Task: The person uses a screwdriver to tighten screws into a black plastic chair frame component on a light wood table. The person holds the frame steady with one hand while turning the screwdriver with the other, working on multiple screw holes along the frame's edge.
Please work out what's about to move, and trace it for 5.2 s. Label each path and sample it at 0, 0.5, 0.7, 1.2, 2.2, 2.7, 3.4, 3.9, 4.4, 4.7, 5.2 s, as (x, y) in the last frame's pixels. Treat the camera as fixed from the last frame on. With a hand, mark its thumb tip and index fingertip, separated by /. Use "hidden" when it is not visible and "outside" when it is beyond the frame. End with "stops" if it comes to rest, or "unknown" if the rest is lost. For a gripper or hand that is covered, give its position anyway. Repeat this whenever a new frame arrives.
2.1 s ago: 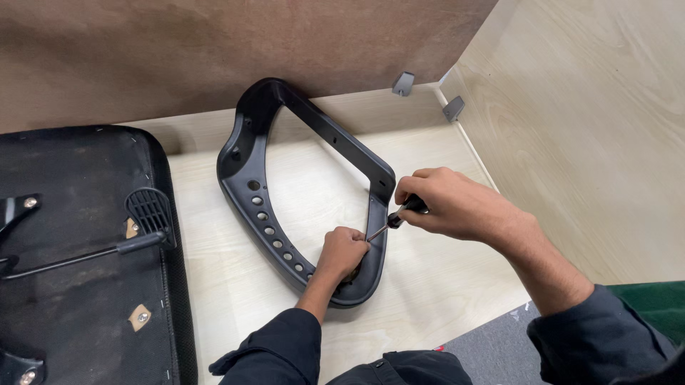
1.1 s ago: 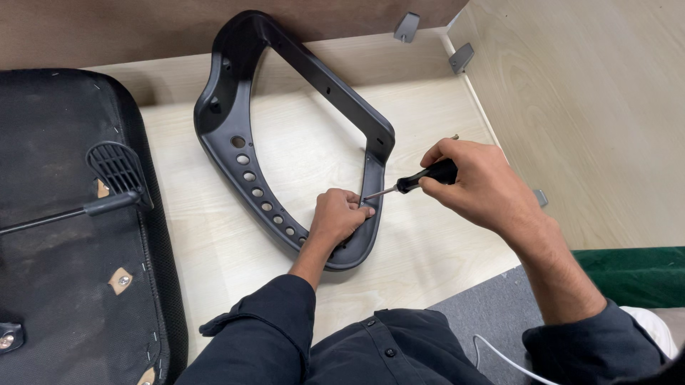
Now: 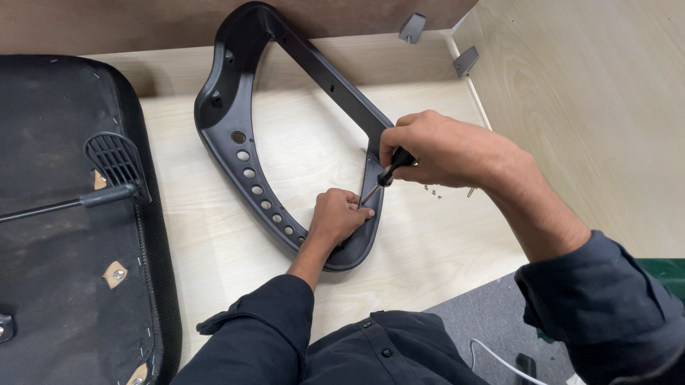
black plastic chair armrest frame: (241, 147) (243, 147) (243, 148) (242, 147) (245, 148) (246, 146) (245, 145) (248, 146) (250, 151) (248, 170) (252, 187)
black-handled screwdriver: (386, 178) (391, 179) (394, 179) (399, 183) (391, 189) (393, 187) (424, 176) (369, 195) (322, 228) (336, 213) (355, 198)
left hand: (372, 214)/(365, 213) (372, 215)/(366, 211) (373, 214)/(366, 209) (372, 214)/(363, 209) (373, 214)/(365, 212) (375, 214)/(365, 212) (374, 210)/(364, 205) (366, 210)/(356, 211) (317, 210)/(301, 218) (336, 208)/(320, 221) (360, 207)/(339, 214)
right hand: (395, 176)/(391, 161) (397, 164)/(410, 151) (400, 164)/(416, 151) (415, 188)/(408, 177) (406, 192)/(395, 183) (409, 187)/(400, 179) (440, 189)/(443, 178) (369, 221)/(377, 218) (324, 270)/(339, 245) (350, 262)/(359, 221) (385, 240)/(384, 220)

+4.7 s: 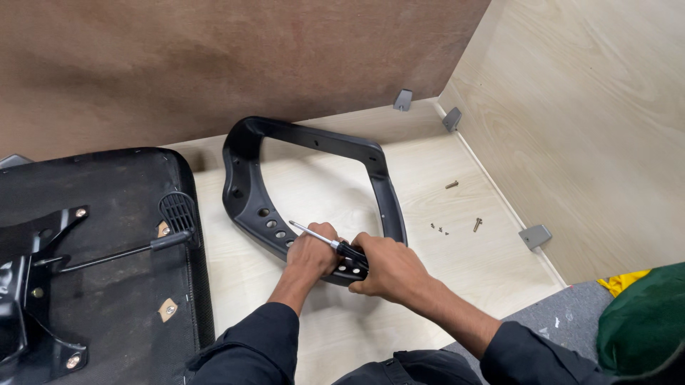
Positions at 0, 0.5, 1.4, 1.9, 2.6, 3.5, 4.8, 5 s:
black plastic chair armrest frame: (268, 218) (271, 232) (316, 238) (331, 250) (370, 224) (373, 193) (374, 186) (377, 187)
black-handled screwdriver: (340, 247) (356, 234) (377, 204) (373, 205) (380, 184) (363, 207) (385, 215) (412, 238)
left hand: (343, 245)/(330, 257) (364, 243)/(346, 251) (366, 206)/(360, 230) (364, 222)/(343, 240) (367, 223)/(356, 243) (358, 208)/(367, 207) (338, 250)/(335, 248) (346, 253)/(342, 252)
right hand: (356, 290)/(362, 254) (386, 269)/(383, 251) (410, 229)/(402, 205) (406, 240)/(398, 211) (416, 197)/(397, 180) (357, 252)/(376, 220) (385, 239)/(391, 237) (409, 262)/(414, 265)

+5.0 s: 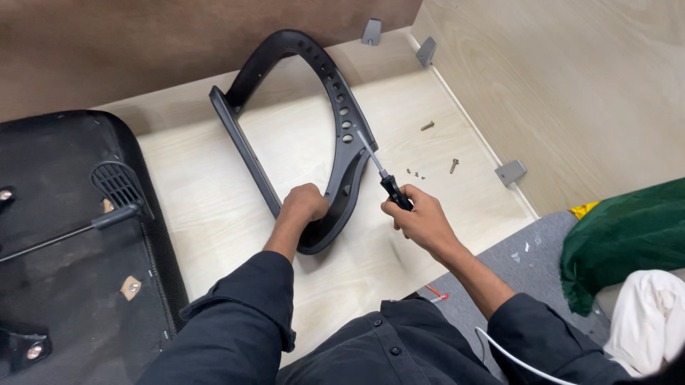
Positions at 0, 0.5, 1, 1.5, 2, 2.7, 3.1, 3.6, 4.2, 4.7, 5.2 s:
black-handled screwdriver: (387, 182) (433, 216) (433, 217) (411, 212) (383, 217) (376, 207) (369, 214) (367, 217) (383, 199) (383, 224) (380, 231)
small metal screw: (423, 178) (423, 178) (417, 179) (384, 164) (336, 181) (322, 176) (317, 179) (314, 181) (317, 195) (324, 248) (323, 254)
left hand: (319, 205)/(316, 205) (332, 197)/(334, 203) (331, 198)/(335, 191) (331, 197)/(336, 191) (327, 169)/(335, 179) (315, 159)/(321, 160) (309, 162)/(314, 160) (312, 167)/(315, 168) (323, 186)/(328, 188) (320, 220)/(315, 231) (327, 221)/(325, 224)
right hand: (385, 206)/(390, 209) (434, 231)/(429, 235) (435, 229)/(430, 236) (413, 230)/(410, 230) (394, 235)/(394, 234) (388, 227)/(386, 222) (378, 232)/(375, 230) (380, 229)/(377, 227) (399, 214)/(404, 197) (403, 232)/(400, 212) (399, 238)/(393, 218)

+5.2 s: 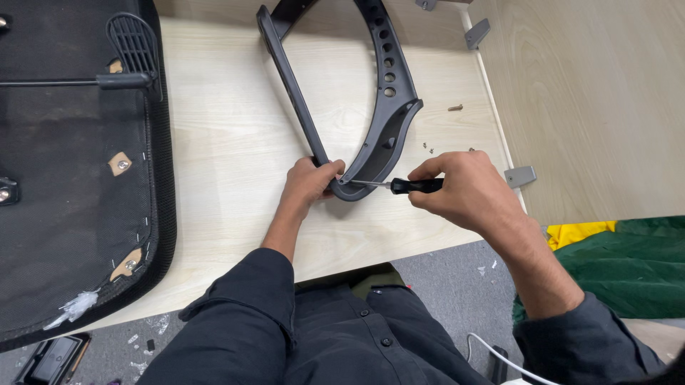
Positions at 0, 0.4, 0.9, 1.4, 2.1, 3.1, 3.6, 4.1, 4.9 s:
black-handled screwdriver: (398, 186) (389, 189) (401, 181) (403, 172) (397, 164) (389, 168) (386, 172) (385, 173) (407, 168)
small metal screw: (345, 180) (344, 181) (350, 168) (350, 150) (342, 136) (335, 130) (334, 128) (332, 127) (353, 141)
left hand: (342, 168)/(337, 174) (345, 173)/(337, 174) (339, 162)/(330, 182) (336, 149)/(318, 170) (336, 136)/(341, 139) (328, 126)/(339, 129) (329, 122)/(343, 129) (332, 126)/(346, 132) (342, 173)/(318, 176)
right hand: (416, 197)/(414, 178) (409, 205)/(406, 188) (419, 197)/(419, 180) (418, 186)/(422, 172) (415, 181)/(421, 167) (408, 174)/(405, 179) (393, 192)/(395, 181) (396, 193)/(396, 178) (429, 188)/(434, 168)

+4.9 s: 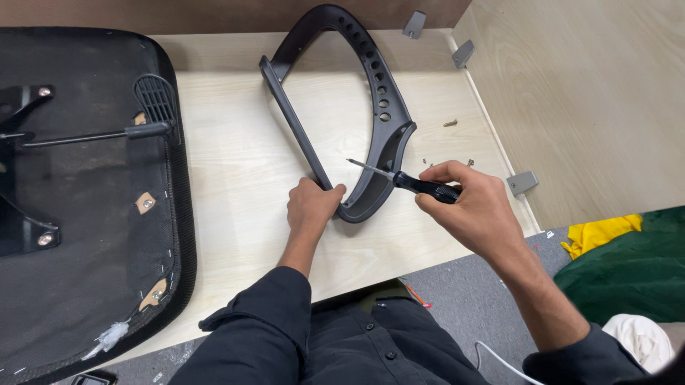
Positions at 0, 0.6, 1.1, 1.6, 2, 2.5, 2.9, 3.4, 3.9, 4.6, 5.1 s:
black-handled screwdriver: (401, 180) (393, 202) (384, 206) (377, 205) stops
small metal screw: (349, 159) (348, 193) (344, 196) (342, 199) stops
left hand: (344, 190)/(322, 195) (340, 180)/(339, 190) (339, 184)/(339, 188) (338, 184)/(338, 188) (338, 185)/(337, 188) (341, 185)/(338, 188) (341, 186)/(339, 189) (341, 186)/(339, 191) (340, 185)/(339, 193) (342, 187)/(342, 198) (342, 187)/(339, 199)
right hand: (424, 196)/(427, 178) (412, 215)/(411, 197) (400, 222)/(401, 205) (386, 215)/(392, 197) (387, 197)/(399, 188) (404, 215)/(404, 188) (393, 201)/(413, 183) (384, 215)/(402, 198) (398, 218)/(400, 200) (409, 220)/(401, 199) (391, 216)/(389, 196)

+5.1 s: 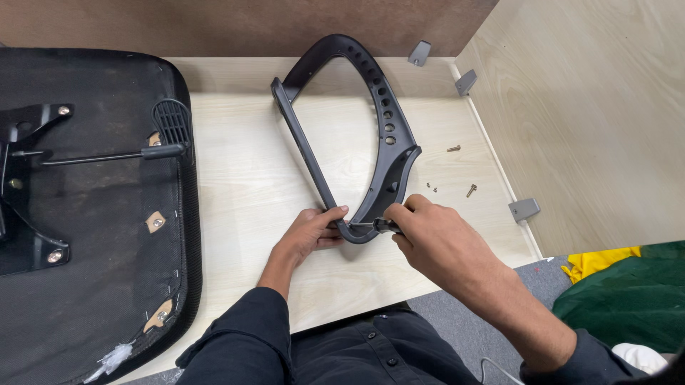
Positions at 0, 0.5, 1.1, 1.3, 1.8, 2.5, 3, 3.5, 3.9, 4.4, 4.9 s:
right hand: (394, 238)/(392, 218) (403, 247)/(389, 214) (402, 246)/(402, 218) (411, 237)/(400, 223) (402, 244)/(412, 229) (402, 251)/(405, 227) (384, 237)/(395, 228) (394, 231)/(387, 216) (398, 244)/(384, 202) (391, 226)/(399, 210) (398, 229)/(392, 208)

